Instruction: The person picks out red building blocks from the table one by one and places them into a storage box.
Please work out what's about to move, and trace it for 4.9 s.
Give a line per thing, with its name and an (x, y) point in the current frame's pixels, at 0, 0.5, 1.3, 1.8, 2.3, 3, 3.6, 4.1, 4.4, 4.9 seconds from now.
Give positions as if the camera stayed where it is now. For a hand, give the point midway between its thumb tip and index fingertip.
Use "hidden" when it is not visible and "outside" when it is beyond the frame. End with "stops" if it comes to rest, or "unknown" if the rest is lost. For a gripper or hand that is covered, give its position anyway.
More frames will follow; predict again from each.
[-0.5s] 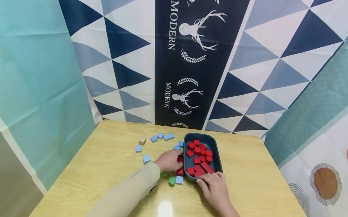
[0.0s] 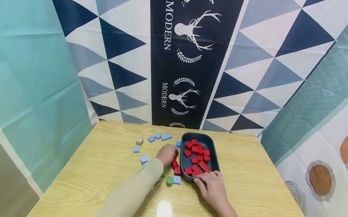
small red wedge block: (175, 158) hidden hidden hidden (188, 162) stops
red cylinder block: (175, 165) (175, 165) (175, 165) (175, 165) (175, 165) (174, 164) (173, 161) (179, 148) (187, 154) hidden

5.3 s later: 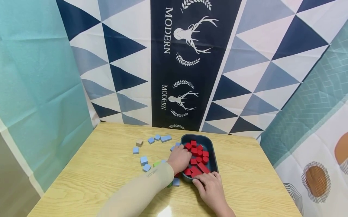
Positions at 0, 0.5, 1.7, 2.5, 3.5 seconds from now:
red cube block: (178, 175) (178, 175) (176, 172) (170, 151) hidden
left hand: (195, 162) (196, 161) (187, 172) (184, 153) (199, 156)

